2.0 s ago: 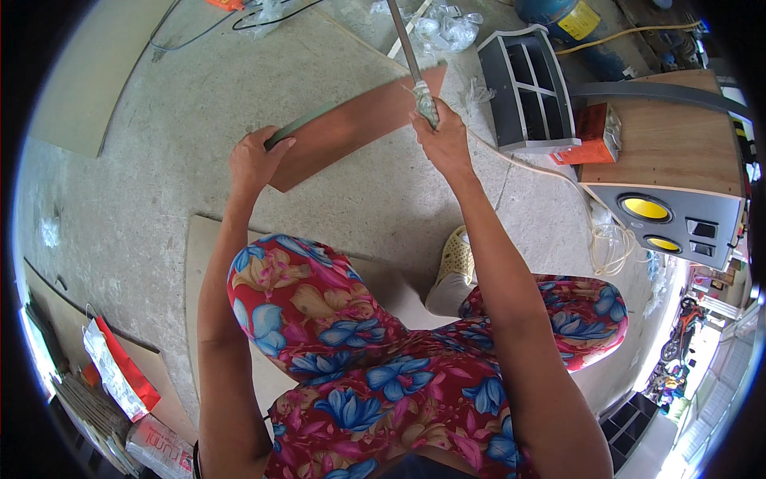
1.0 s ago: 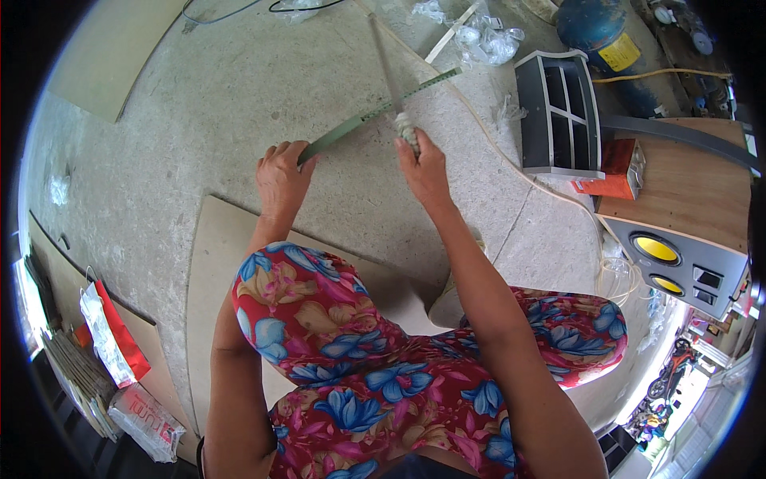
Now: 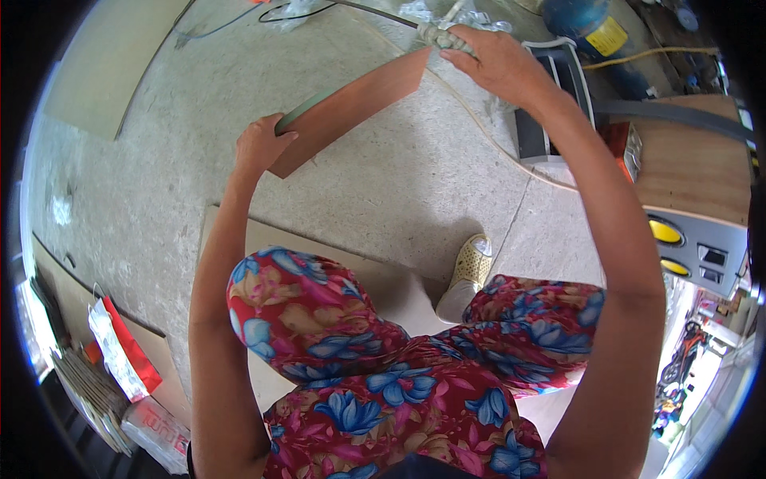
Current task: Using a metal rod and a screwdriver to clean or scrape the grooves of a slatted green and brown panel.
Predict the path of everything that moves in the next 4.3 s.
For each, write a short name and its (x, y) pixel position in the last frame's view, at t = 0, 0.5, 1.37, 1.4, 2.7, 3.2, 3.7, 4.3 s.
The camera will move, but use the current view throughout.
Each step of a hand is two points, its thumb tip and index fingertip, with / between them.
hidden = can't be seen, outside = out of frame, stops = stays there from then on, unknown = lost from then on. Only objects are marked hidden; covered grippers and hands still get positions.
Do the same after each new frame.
green and brown slatted panel: (347, 107) (389, 92) (455, 125) (453, 125) (431, 136) (458, 104) (482, 78) (444, 63)
flat metal rod with wrapped handle: (402, 22) (544, 94) (526, 130) (525, 131) (499, 143) (513, 134) (528, 123) (533, 120)
left hand: (294, 134)/(284, 123) (313, 119)/(306, 108) (423, 177)/(436, 150) (423, 178)/(436, 151) (358, 137)/(346, 161) (391, 102)/(386, 96) (416, 79)/(414, 67) (374, 74)/(370, 61)
right hand: (445, 53)/(449, 34) (558, 150)/(563, 144) (525, 166)/(519, 165) (524, 167)/(519, 166) (503, 174)/(499, 174) (512, 168)/(508, 170) (527, 156)/(520, 152) (531, 156)/(530, 154)

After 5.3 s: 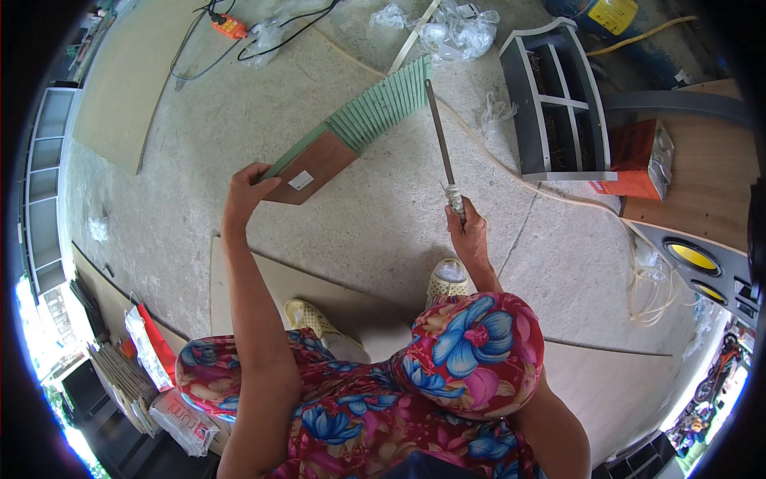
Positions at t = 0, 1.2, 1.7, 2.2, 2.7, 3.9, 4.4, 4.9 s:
green and brown slatted panel: (347, 134) (324, 157) (320, 131) (349, 158) (348, 152) (331, 119) (334, 119) (319, 124)
flat metal rod with wrapped handle: (445, 158) (408, 161) (398, 167) (393, 180) (359, 172) (352, 145) (351, 142) (339, 163)
left hand: (274, 179)/(273, 172) (278, 189)/(270, 182) (276, 175)/(272, 173) (307, 191)/(301, 186) (312, 183)/(304, 171) (317, 146)/(305, 132) (321, 146)/(308, 135) (302, 145)/(290, 138)
right hand: (448, 209)/(454, 201) (424, 216)/(427, 200) (417, 221)/(421, 206) (415, 233)/(419, 215) (393, 223)/(394, 198) (396, 201)/(397, 176) (392, 196)/(394, 173) (398, 212)/(394, 183)

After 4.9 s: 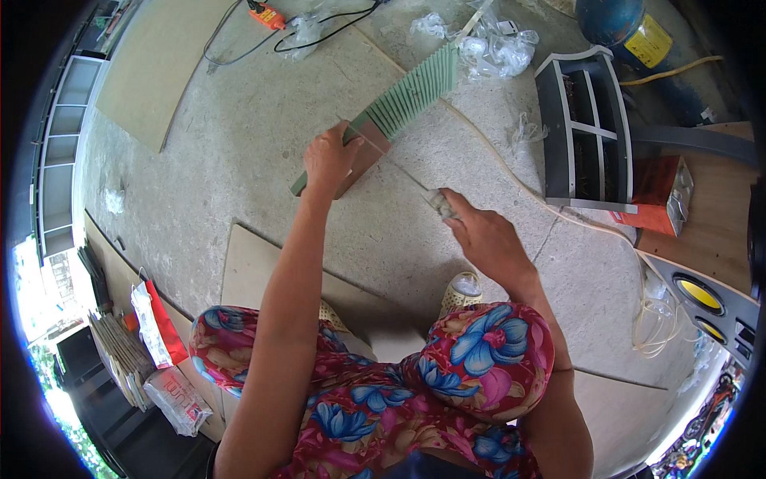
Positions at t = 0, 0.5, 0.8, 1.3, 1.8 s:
green and brown slatted panel: (377, 123) (396, 134) (408, 163) (396, 184) (403, 198)
flat metal rod with wrapped handle: (399, 166) (446, 161) (463, 171) (446, 202) (444, 228)
left hand: (357, 142)/(345, 132) (371, 147)/(359, 139) (370, 171)/(366, 162) (363, 188)/(355, 173) (349, 204)/(319, 194)
right hand: (449, 222)/(449, 194) (475, 228)/(480, 201) (482, 236)/(487, 211) (466, 252)/(469, 230) (459, 271)/(463, 253)

